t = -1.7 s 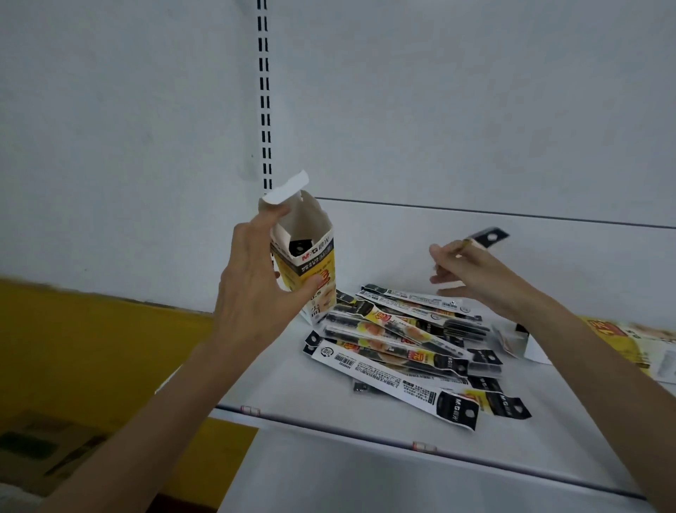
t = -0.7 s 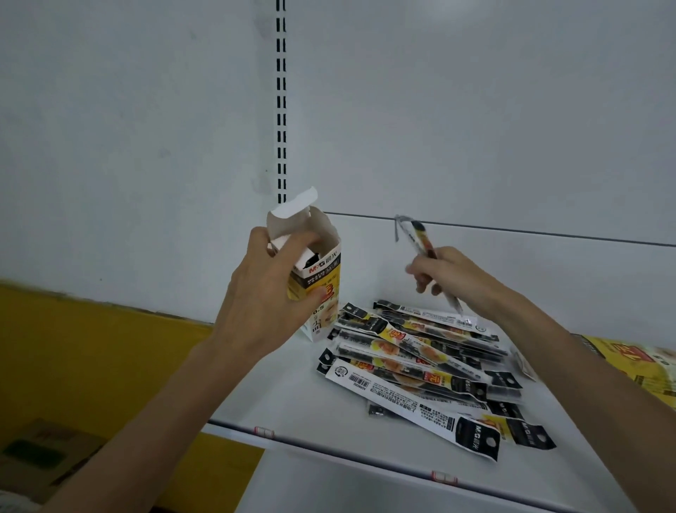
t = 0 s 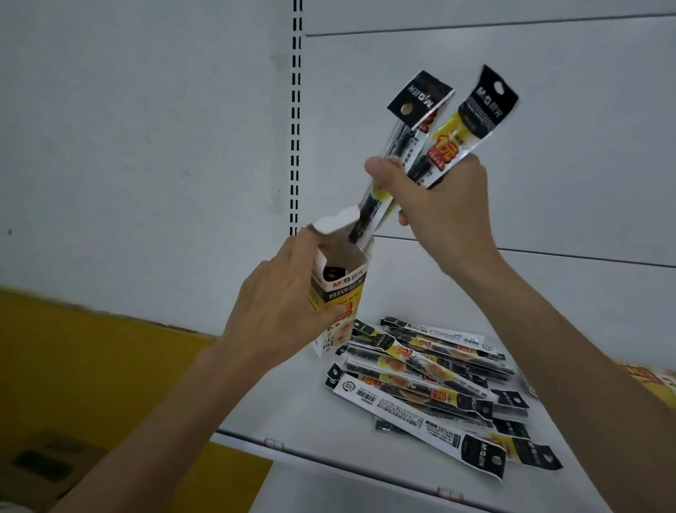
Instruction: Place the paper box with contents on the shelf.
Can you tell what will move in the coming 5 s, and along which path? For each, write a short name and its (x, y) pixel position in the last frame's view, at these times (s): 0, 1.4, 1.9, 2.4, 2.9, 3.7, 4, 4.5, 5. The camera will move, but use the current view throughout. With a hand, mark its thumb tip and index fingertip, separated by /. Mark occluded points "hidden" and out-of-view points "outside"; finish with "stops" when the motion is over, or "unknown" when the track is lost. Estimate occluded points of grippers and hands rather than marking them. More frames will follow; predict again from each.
yellow and white pen refill box: (336, 297) (327, 312) (330, 311) (313, 311) (324, 313) (329, 314) (330, 314) (329, 314) (324, 313)
bunch of packaged pen refills: hidden (437, 338) (417, 301) (404, 223) (373, 135) (344, 217) (356, 230) (338, 248) hidden
left hand: (350, 304)/(333, 239) (341, 297)/(305, 234) (350, 300)/(313, 224) (331, 293)/(323, 227) (345, 292)/(342, 245) (349, 298)/(317, 247) (352, 301)/(322, 243) (347, 300)/(335, 222) (343, 293)/(312, 243)
right hand: (370, 155)/(386, 172) (427, 342)/(426, 328) (412, 290)/(408, 303) (396, 222)/(381, 227) (353, 159)/(350, 148) (327, 233)/(327, 231) (339, 204)/(343, 218) (356, 205)/(334, 222) (405, 355)/(422, 348)

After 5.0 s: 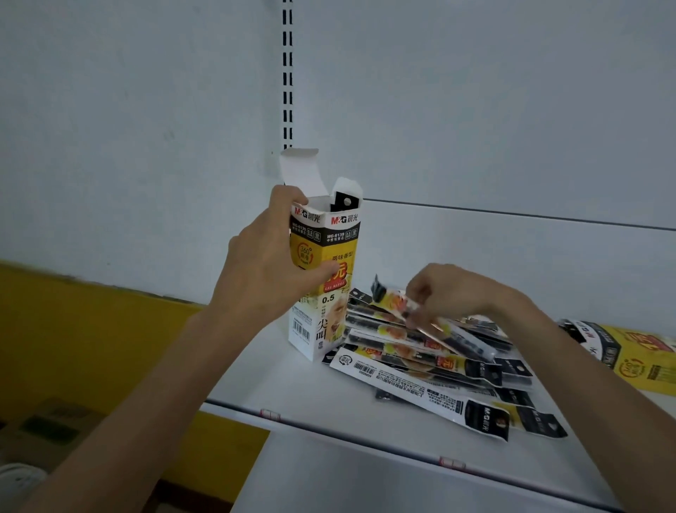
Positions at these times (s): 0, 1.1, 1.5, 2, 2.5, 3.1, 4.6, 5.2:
bunch of packaged pen refills: (433, 320) (409, 126) (412, 74) (384, 121) (352, 178) hidden hidden hidden
bunch of packaged pen refills: hidden hidden hidden hidden hidden hidden (411, 309) (396, 306)
left hand: (342, 260)/(307, 204) (325, 225)/(338, 185) (326, 224)/(333, 199) (333, 221)/(333, 194) (341, 233)/(321, 202) (327, 253)/(304, 199) (315, 223)/(301, 189) (300, 187)/(319, 194)
right hand: (407, 324)/(425, 318) (398, 118)/(377, 141) (384, 75)/(367, 92) (349, 135)/(348, 149) (343, 176)/(346, 166) (383, 223)/(383, 220) (390, 300)/(390, 301) (373, 302)/(372, 297)

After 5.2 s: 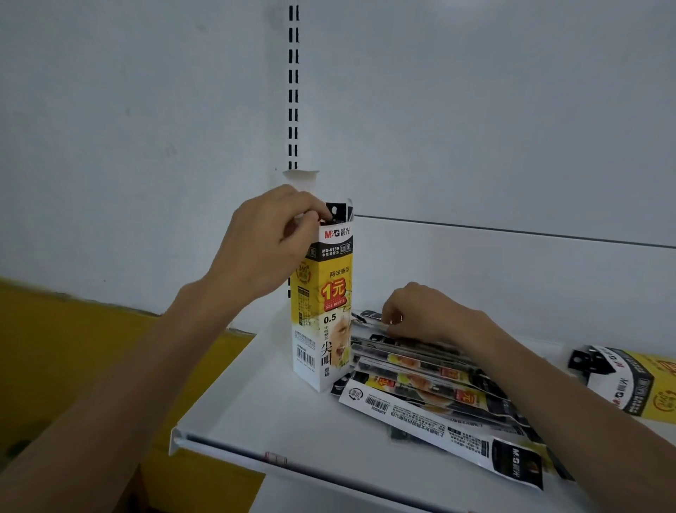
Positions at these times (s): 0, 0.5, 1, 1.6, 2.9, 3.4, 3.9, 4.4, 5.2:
bunch of packaged pen refills: (407, 329) (395, 279) (400, 81) (348, 201) hidden hidden hidden hidden hidden
bunch of packaged pen refills: hidden hidden hidden hidden (413, 324) (438, 287) (450, 342) (428, 199) (367, 132)
left hand: (308, 208)/(328, 214) (310, 213)/(344, 218) (340, 239)/(355, 232) (344, 243)/(336, 244) (335, 246)/(342, 224) (333, 247)/(337, 227) (335, 270)/(337, 229) (358, 280)/(361, 245) (353, 271)/(334, 245)
right hand: (382, 325)/(380, 319) (391, 271)/(388, 286) (419, 59)/(406, 75) (345, 183)/(351, 155) (404, 320)/(391, 305) (410, 278)/(418, 289) (426, 345)/(447, 341) (403, 187)/(417, 185) (339, 126)/(362, 121)

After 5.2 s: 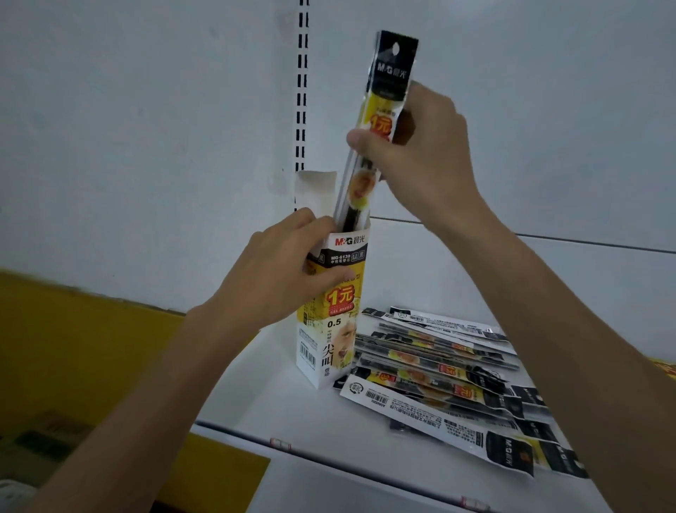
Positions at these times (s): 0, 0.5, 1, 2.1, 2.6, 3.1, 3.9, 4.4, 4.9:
yellow and white pen refill box: (331, 305) (337, 307) (331, 302) (333, 305) (332, 304) (330, 302) (341, 307) (344, 308) (355, 314)
bunch of packaged pen refills: (373, 137) (351, 200) (340, 213) hidden hidden hidden hidden hidden hidden
bunch of packaged pen refills: hidden hidden hidden (443, 321) (437, 309) (454, 331) (444, 334) (434, 267) (509, 207)
left hand: (356, 269)/(339, 244) (367, 275)/(356, 241) (350, 276)/(340, 215) (353, 278)/(343, 228) (347, 276)/(339, 227) (347, 279)/(337, 221) (360, 295)/(354, 223) (367, 302)/(370, 216) (373, 315)/(380, 241)
right hand: (346, 131)/(368, 127) (329, 195)/(339, 185) (346, 195)/(340, 219) (430, 325)/(421, 309) (444, 294)/(421, 294) (450, 347)/(441, 328) (447, 341)/(438, 329) (427, 298)/(446, 287) (459, 231)/(455, 253)

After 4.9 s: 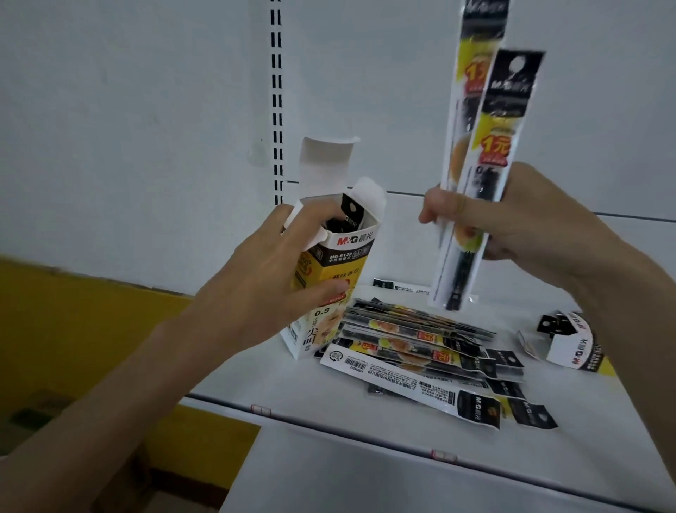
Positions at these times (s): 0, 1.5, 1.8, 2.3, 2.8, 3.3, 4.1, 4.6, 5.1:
yellow and white pen refill box: (328, 283) (334, 281) (331, 281) (331, 279) (330, 279) (327, 284) (312, 278) (317, 281) (313, 271)
bunch of packaged pen refills: (477, 169) (461, 125) (438, 138) (425, 128) (423, 147) (396, 133) (381, 146) (386, 107) (383, 95)
left hand: (347, 284)/(352, 208) (365, 290)/(366, 221) (363, 285)/(359, 220) (364, 281)/(359, 220) (363, 283)/(363, 221) (357, 289)/(360, 215) (324, 274)/(311, 193) (318, 284)/(324, 202) (309, 262)/(330, 188)
right hand: (427, 195)/(425, 218) (392, 157)/(421, 137) (360, 174)/(382, 158) (357, 145)/(370, 173) (383, 128)/(393, 142) (354, 130)/(369, 134) (349, 153)/(355, 148) (358, 96)/(364, 95) (357, 67)/(374, 69)

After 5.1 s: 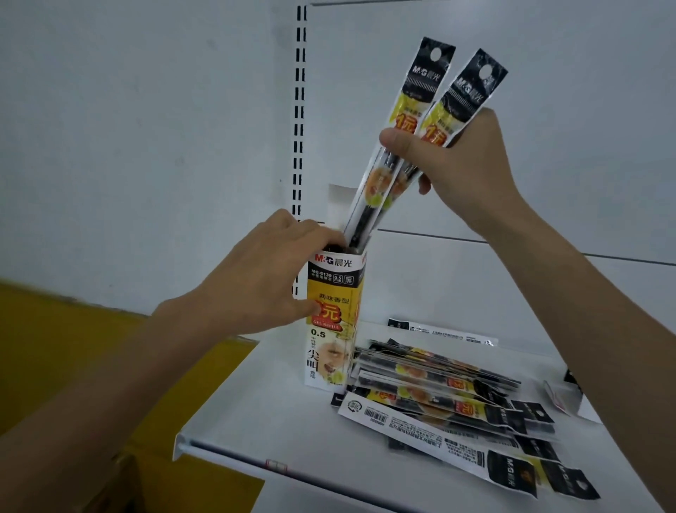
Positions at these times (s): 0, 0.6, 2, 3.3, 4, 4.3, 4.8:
bunch of packaged pen refills: (406, 150) (363, 192) hidden (351, 237) (351, 237) (351, 237) hidden
bunch of packaged pen refills: (443, 332) (443, 332) (443, 332) (446, 318) (443, 318) (457, 160) (387, 159)
left hand: (329, 307)/(352, 235) (328, 320)/(332, 269) (332, 297)/(336, 239) (362, 288)/(356, 244) (346, 291)/(340, 245) (346, 293)/(340, 245) (348, 296)/(343, 249)
right hand: (382, 127)/(397, 127) (328, 200)/(337, 186) (345, 203)/(337, 225) (440, 311)/(445, 314) (438, 311)/(449, 322) (439, 163)/(420, 171) (362, 171)/(358, 171)

